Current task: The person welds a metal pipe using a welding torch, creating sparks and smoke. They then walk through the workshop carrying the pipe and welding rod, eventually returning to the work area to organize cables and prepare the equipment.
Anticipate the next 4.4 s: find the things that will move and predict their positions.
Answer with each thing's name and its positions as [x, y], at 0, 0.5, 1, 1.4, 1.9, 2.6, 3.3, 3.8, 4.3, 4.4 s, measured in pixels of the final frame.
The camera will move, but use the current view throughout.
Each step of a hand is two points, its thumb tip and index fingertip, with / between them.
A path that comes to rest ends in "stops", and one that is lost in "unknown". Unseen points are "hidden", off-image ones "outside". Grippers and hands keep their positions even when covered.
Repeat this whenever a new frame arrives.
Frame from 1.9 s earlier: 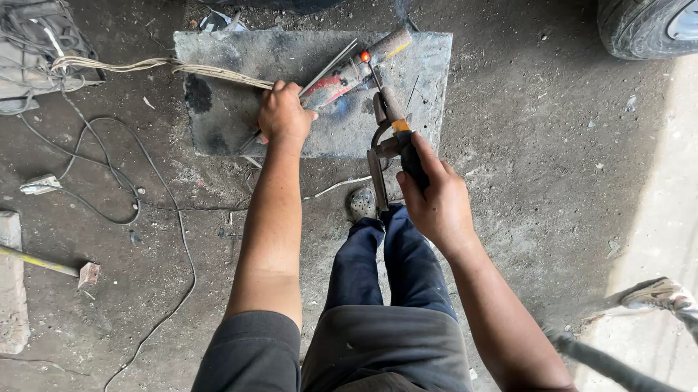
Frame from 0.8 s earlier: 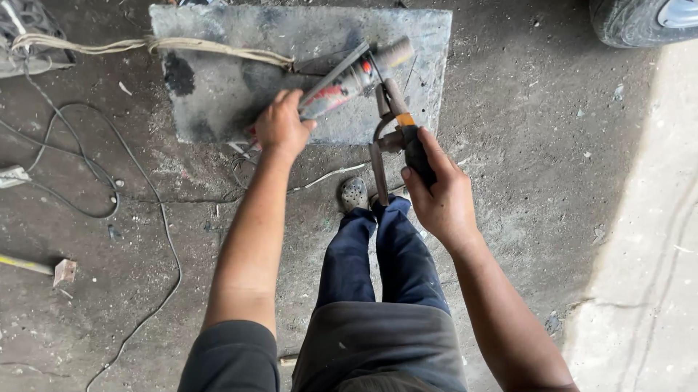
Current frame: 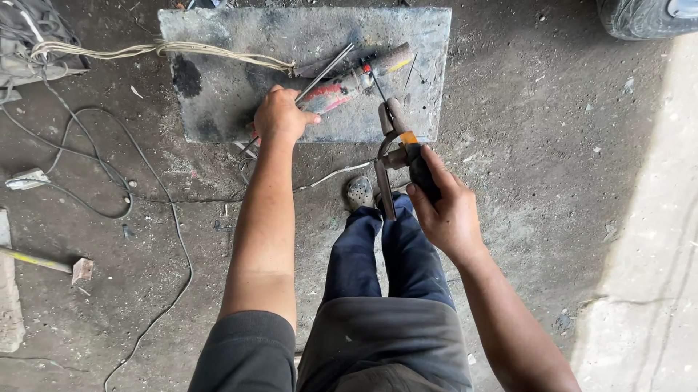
welding electrode holder with orange band: [409, 143] [400, 138] [399, 143] [400, 142] [393, 142] [419, 145] [390, 158] stops
bunch of thin welding rods: [304, 91] [304, 96] [303, 97] [303, 94] [303, 92] [301, 91] [293, 93] stops
left hand: [319, 123]/[298, 96] [320, 124]/[299, 99] [320, 123]/[296, 104] [316, 125]/[301, 101] [318, 123]/[297, 97] [306, 119]/[290, 97] stops
right hand: [410, 187]/[425, 147] [402, 184]/[415, 140] [401, 185]/[414, 143] [402, 191]/[416, 145] [394, 186]/[408, 144] [412, 193]/[433, 159] [385, 191]/[398, 148] stops

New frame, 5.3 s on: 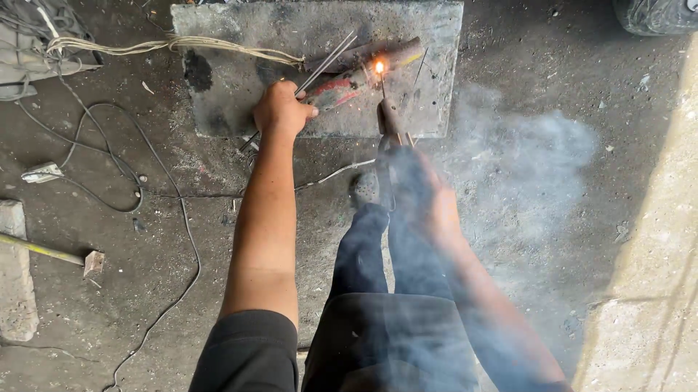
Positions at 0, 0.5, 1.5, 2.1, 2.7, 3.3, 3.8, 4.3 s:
red metal pipe with yellow tip: [340, 88] [336, 90] [346, 83] [346, 83] [345, 86] [353, 98] [348, 97] [344, 89]
welding electrode holder with orange band: [397, 150] [394, 148] [437, 93] stops
bunch of thin welding rods: [302, 88] [325, 107] [369, 145] [429, 136] [428, 213] [414, 217] stops
left hand: [315, 114]/[301, 98] [311, 110]/[298, 90] [359, 187]/[354, 181] [439, 171]/[438, 167] [299, 129]/[283, 95] [312, 145]/[292, 114] [326, 158]/[301, 134] [337, 152]/[310, 142]
right hand: [399, 188]/[406, 148] [394, 186]/[405, 146] [414, 143]/[422, 106] [447, 189]/[436, 180] [443, 236]/[438, 234] [433, 239]/[429, 236] stops

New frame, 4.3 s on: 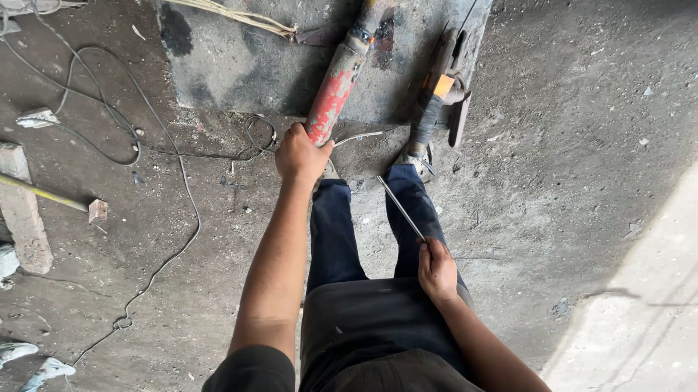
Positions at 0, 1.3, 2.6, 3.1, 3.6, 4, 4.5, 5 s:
red metal pipe with yellow tip: [342, 72] [344, 84] [330, 57] [330, 58] [347, 68] [352, 74] [357, 77] [365, 87]
left hand: [331, 142]/[301, 129] [368, 161]/[355, 139] [304, 133]/[274, 114] [296, 134]/[274, 101] [314, 140]/[289, 115] [319, 149]/[298, 127] [321, 151]/[304, 133] [323, 150]/[307, 138]

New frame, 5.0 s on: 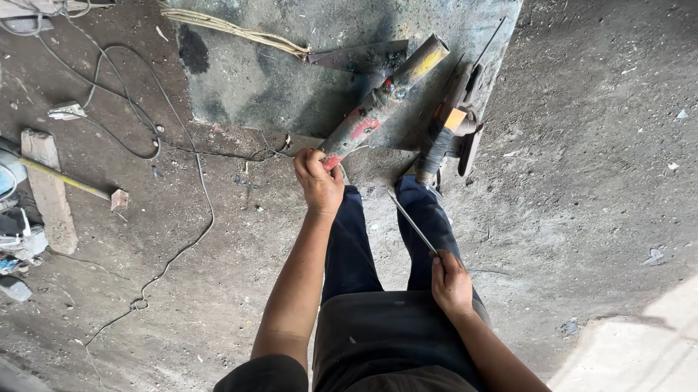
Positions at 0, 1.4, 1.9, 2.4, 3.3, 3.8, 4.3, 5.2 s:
red metal pipe with yellow tip: [381, 103] [348, 75] [278, 140] [216, 217] [168, 327] [84, 353] outside outside
bunch of thin welding rods: [419, 232] [398, 119] [373, 60] [373, 66] [373, 66] hidden hidden hidden
left hand: [334, 163]/[319, 152] [353, 160]/[318, 136] [301, 222]/[290, 201] [251, 269]/[249, 254] [207, 319]/[222, 291] [90, 358]/[105, 344] outside/[15, 324] outside
right hand: [437, 258]/[435, 253] [402, 168]/[404, 142] [385, 130]/[387, 103] [336, 191]/[340, 179] [185, 391]/[184, 347] [104, 375]/[90, 345] [9, 356]/outside outside

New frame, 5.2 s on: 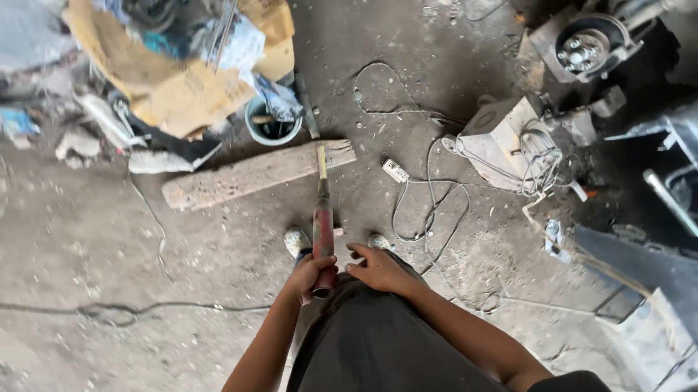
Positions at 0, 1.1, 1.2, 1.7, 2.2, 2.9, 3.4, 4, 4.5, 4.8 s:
red metal pipe with yellow tip: [323, 221] [360, 102] [369, 80] outside outside outside outside outside outside outside
left hand: [332, 257]/[330, 257] [363, 130]/[356, 138] [374, 107]/[368, 117] [419, 12]/[408, 18] outside outside outside outside outside outside
right hand: [347, 268]/[347, 245] [370, 135]/[367, 129] [388, 116]/[385, 111] [451, 20]/[445, 26] outside outside outside outside outside outside

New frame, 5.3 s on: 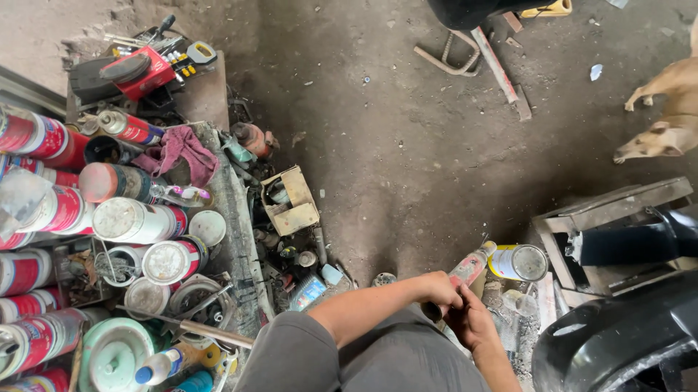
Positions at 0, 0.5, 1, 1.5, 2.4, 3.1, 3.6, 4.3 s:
red metal pipe with yellow tip: [465, 275] [473, 275] [486, 292] [510, 322] outside outside outside outside
left hand: [460, 307]/[446, 307] [464, 307]/[453, 307] [459, 330]/[452, 317] [488, 367]/[477, 335] outside outside outside outside
right hand: [464, 285]/[451, 285] [471, 286]/[458, 285] [464, 302]/[451, 304] [488, 336]/[480, 334] outside outside outside outside

